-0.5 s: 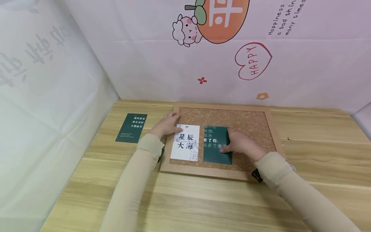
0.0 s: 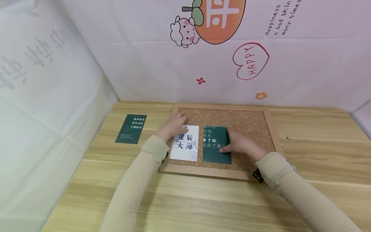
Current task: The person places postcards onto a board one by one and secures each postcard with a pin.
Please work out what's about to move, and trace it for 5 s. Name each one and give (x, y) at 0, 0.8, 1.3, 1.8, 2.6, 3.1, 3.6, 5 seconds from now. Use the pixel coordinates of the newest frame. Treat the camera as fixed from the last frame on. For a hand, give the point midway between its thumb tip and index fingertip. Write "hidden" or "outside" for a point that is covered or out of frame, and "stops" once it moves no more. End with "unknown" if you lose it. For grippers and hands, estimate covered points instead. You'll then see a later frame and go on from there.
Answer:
small metal pushpin: (288, 137) (288, 137) (288, 137) (288, 137) (288, 137) (286, 138) (285, 138) (221, 126)
left hand: (193, 123) (215, 135) (215, 137) unknown
right hand: (228, 138) (227, 138) (228, 138) (241, 129) unknown

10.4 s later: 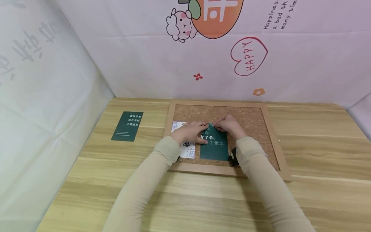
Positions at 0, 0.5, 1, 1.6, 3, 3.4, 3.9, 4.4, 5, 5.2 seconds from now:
right hand: (219, 125) (219, 125) (219, 125) (219, 125) (219, 126) (220, 127) (223, 124) (242, 120) (265, 124) (268, 126)

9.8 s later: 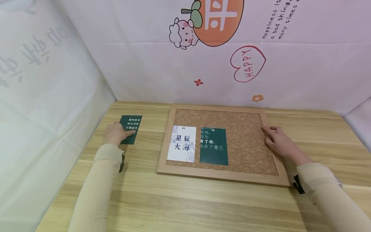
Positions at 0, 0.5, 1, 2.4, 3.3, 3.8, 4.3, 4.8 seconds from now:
green postcard with three lines of white text: (128, 130) (127, 129) (134, 124) (181, 112) (226, 131) (241, 140) (249, 147) (250, 147)
left hand: (129, 130) (129, 128) (135, 118) (181, 108) (227, 126) (241, 136) (249, 142) (248, 143)

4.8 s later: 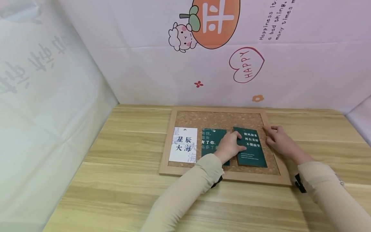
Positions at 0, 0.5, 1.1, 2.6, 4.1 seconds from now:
small metal pushpin: hidden hidden hidden (279, 144) (273, 134)
right hand: (268, 131) (268, 130) (270, 129) (282, 145) (277, 132)

